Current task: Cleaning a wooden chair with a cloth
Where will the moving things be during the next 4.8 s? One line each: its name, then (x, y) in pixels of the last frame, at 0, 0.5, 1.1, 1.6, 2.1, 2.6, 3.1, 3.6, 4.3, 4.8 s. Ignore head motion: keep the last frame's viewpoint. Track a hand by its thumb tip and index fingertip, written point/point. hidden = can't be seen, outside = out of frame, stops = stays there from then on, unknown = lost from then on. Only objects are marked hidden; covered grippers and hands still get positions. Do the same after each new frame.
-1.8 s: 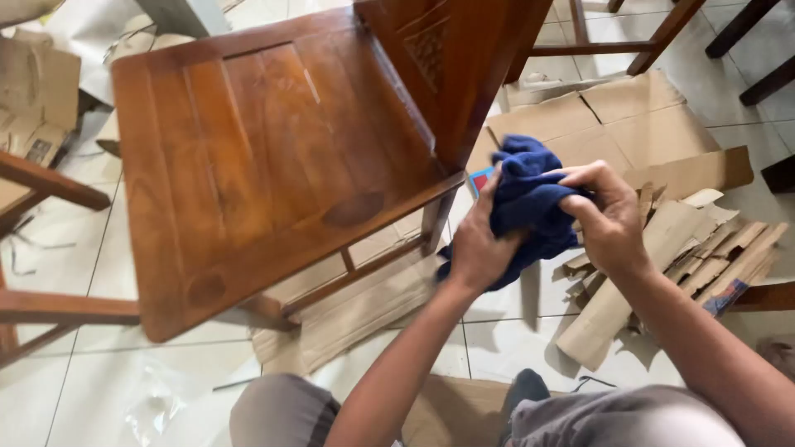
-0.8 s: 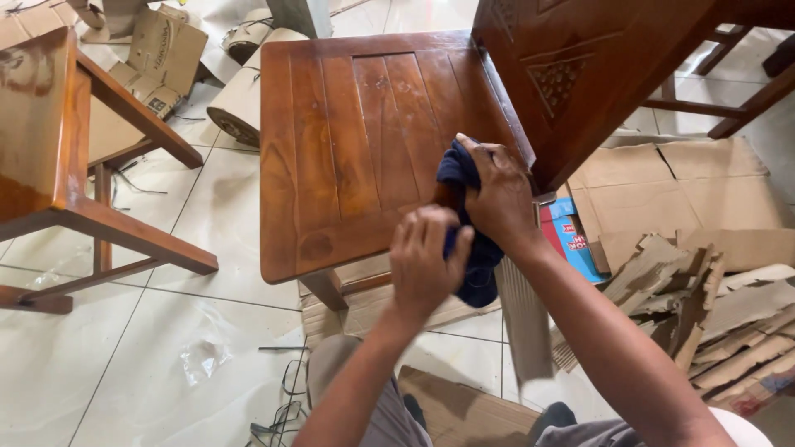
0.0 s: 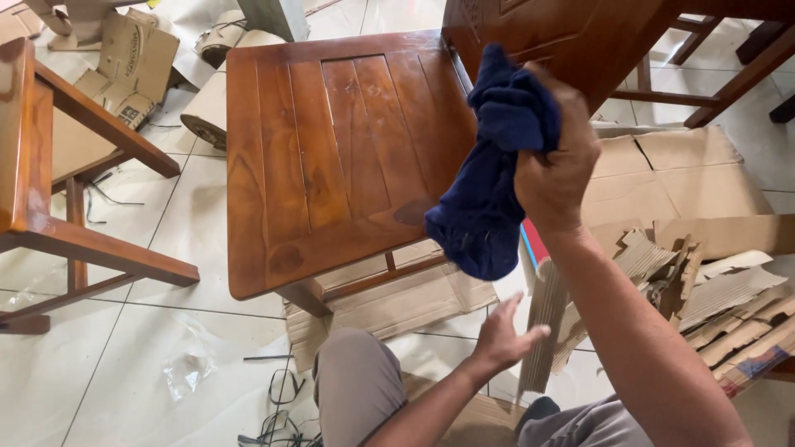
dark blue cloth: (497, 168) (441, 182) (452, 156) (460, 169) (384, 196) (462, 159) (475, 196) (493, 115) (454, 171) (432, 172)
wooden chair with carved backrest: (404, 139) (404, 139) (413, 128) (401, 146) (388, 149) (388, 149) (379, 151) (387, 110) (388, 126) (388, 126)
left hand: (543, 332)/(520, 292) (448, 247)/(448, 234) (330, 208)/(304, 178) (359, 264)/(312, 234) (353, 273)/(344, 240) (360, 287)/(355, 249) (341, 260)/(318, 226) (431, 233)/(388, 192) (499, 265)/(451, 227) (389, 220)/(389, 213)
right hand: (515, 119)/(527, 78) (438, 229)/(448, 161) (467, 174)/(472, 145) (474, 192)/(452, 156) (351, 258)/(360, 213) (454, 190)/(450, 149) (461, 227)/(459, 212) (493, 138)/(490, 120) (461, 211)/(452, 193) (410, 220)/(411, 184)

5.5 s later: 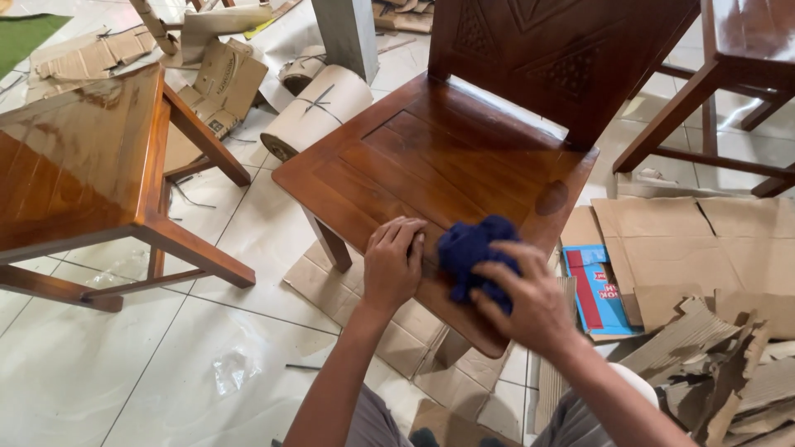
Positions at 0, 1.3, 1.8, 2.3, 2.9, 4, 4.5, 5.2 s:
dark blue cloth: (477, 256) (533, 169) (471, 205) (473, 179) (417, 192) (471, 276) (478, 277) (550, 274)
wooden chair with carved backrest: (462, 164) (462, 164) (462, 164) (462, 164) (462, 164) (462, 164) (451, 151) (448, 154)
left hand: (423, 236)/(428, 222) (442, 245)/(442, 220) (437, 241)/(424, 201) (428, 232)/(415, 194) (406, 227)/(396, 189) (372, 179)/(367, 165) (321, 153)/(295, 153) (329, 244)/(291, 241)
right hand: (478, 295)/(477, 269) (524, 195)/(540, 169) (464, 239)/(466, 218) (448, 207)/(458, 182) (420, 216)/(423, 190) (450, 324)/(467, 289) (459, 315)/(470, 293) (547, 314)/(548, 287)

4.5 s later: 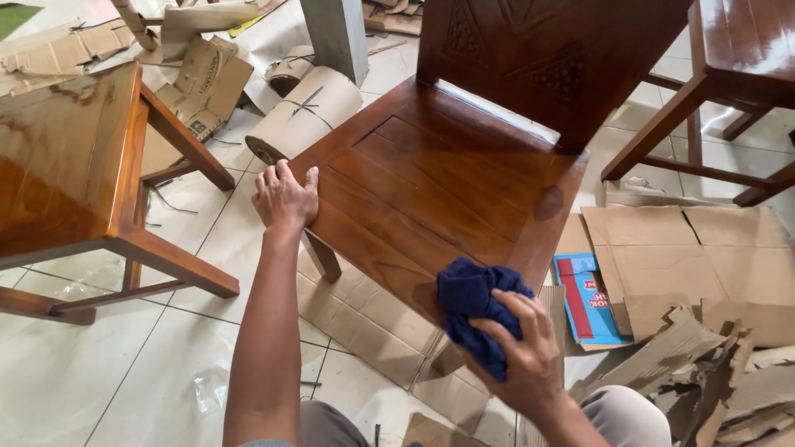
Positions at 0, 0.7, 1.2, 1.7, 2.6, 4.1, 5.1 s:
dark blue cloth: (482, 305) (556, 301) (458, 169) (486, 217) (526, 179) (424, 150) (443, 256)
left hand: (312, 168)/(284, 167) (321, 267)/(279, 263) (396, 248)/(376, 220) (397, 249)/(379, 224) (397, 245)/(385, 222) (385, 233)/(382, 219) (366, 242)/(382, 225)
right hand: (461, 346)/(474, 324) (553, 344)/(554, 314) (442, 186)/(449, 160) (485, 239)/(486, 214) (525, 204)/(538, 180) (411, 166)/(423, 146) (415, 282)/(421, 255)

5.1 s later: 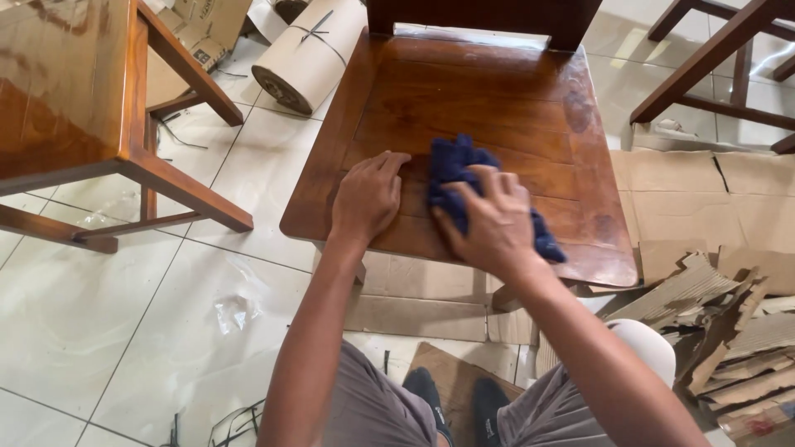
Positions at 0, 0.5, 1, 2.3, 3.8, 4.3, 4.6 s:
dark blue cloth: (470, 189) (491, 172) (524, 193) (493, 144) (387, 221) (549, 199) (440, 162)
left hand: (391, 174)/(408, 158) (386, 176)/(409, 158) (398, 179)/(410, 163) (406, 172)/(404, 151) (344, 206)/(322, 164) (436, 264)/(425, 195) (436, 258)/(418, 196)
right hand: (441, 215)/(447, 188) (475, 195)/(484, 171) (513, 219)/(526, 193) (474, 173)/(478, 139) (389, 263)/(380, 230) (536, 232)/(542, 203) (432, 187)/(433, 163)

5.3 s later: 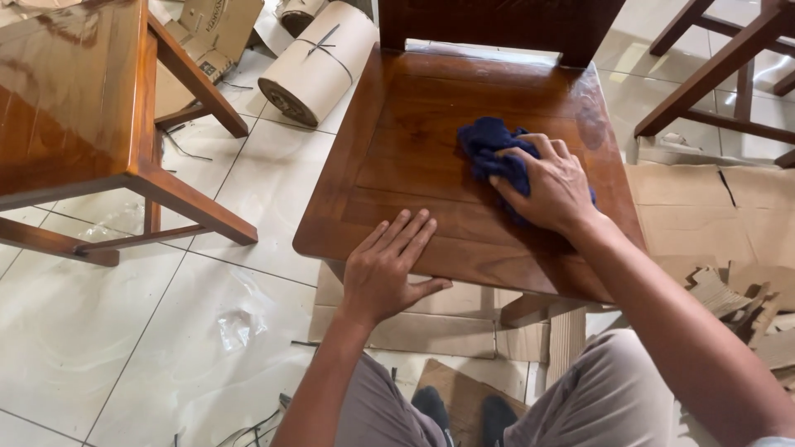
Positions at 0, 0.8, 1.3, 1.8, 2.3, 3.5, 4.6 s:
dark blue cloth: (502, 156) (437, 134) (474, 102) (431, 134) (419, 82) (418, 76) (539, 115)
left hand: (451, 282)/(435, 220) (445, 281)/(424, 229) (412, 215)/(402, 184) (413, 217)/(404, 180) (407, 209)/(393, 179) (404, 209)/(390, 171) (495, 108)/(494, 93)
right hand: (498, 186)/(504, 156) (433, 165)/(438, 139) (469, 121)/(483, 96) (434, 166)/(439, 139) (403, 93)/(424, 79) (420, 89)/(427, 66) (540, 138)/(545, 107)

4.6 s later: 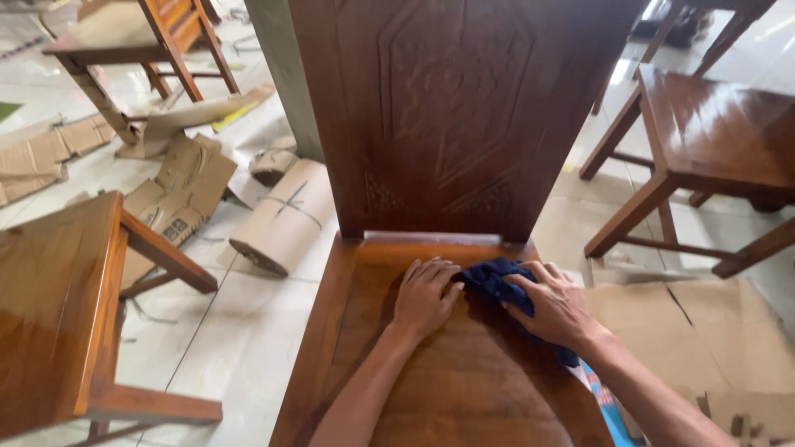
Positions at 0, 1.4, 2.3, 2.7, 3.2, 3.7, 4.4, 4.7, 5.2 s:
dark blue cloth: (504, 288) (446, 145) (401, 186) (497, 119) (478, 48) (445, 76) (341, 45) outside (447, 38)
left hand: (462, 286)/(459, 269) (377, 242)/(344, 224) (393, 242)/(361, 217) (400, 247)/(375, 209) (399, 244)/(375, 208) (399, 238)/(373, 210) (393, 243)/(373, 210) (392, 244)/(371, 211) (393, 238)/(367, 209)
right hand: (510, 311)/(509, 281) (425, 163)/(425, 152) (397, 195)/(381, 203) (480, 137)/(488, 128) (450, 58)/(472, 47) (433, 83)/(429, 84) (340, 73)/(314, 62) outside (430, 40)/(442, 35)

